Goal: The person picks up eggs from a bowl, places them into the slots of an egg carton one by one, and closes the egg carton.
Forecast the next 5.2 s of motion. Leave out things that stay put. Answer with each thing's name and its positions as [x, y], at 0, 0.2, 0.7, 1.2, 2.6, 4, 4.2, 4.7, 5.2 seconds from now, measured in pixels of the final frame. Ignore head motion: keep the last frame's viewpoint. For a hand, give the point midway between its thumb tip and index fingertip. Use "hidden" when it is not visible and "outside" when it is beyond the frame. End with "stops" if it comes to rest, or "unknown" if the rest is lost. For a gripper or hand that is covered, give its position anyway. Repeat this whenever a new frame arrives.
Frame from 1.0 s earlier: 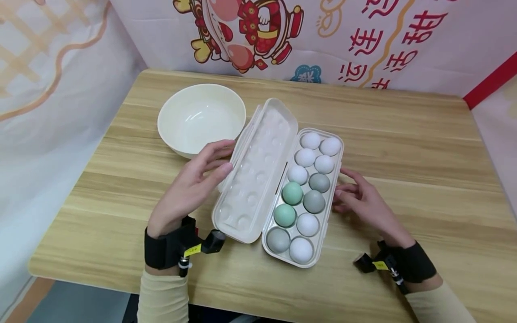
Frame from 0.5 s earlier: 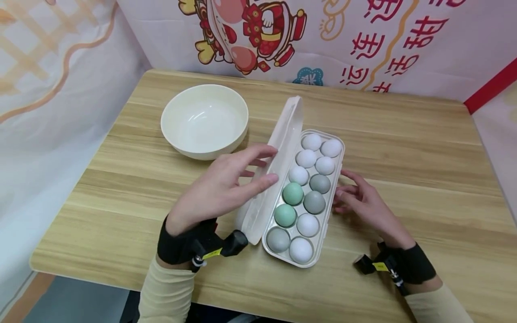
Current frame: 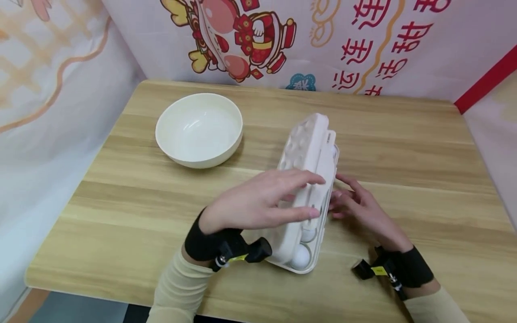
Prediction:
white plastic egg carton: [302, 195] [306, 196] [300, 194] [300, 195] [295, 181] [296, 173] stops
left hand: [315, 196] [319, 205] [322, 213] [323, 206] [280, 164] [281, 156] [281, 155] stops
right hand: [331, 182] [334, 181] [333, 176] [316, 176] [312, 163] [311, 149] stops

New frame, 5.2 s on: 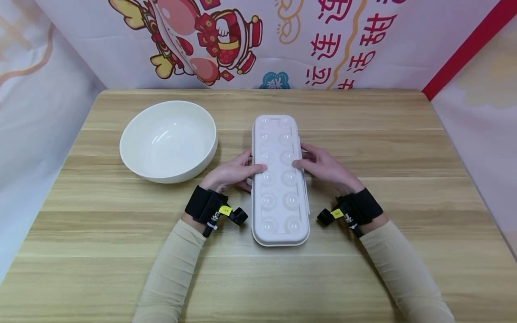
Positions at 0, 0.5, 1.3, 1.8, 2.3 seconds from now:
right hand: [289, 151] [293, 157] [297, 179] [296, 190] [295, 189]

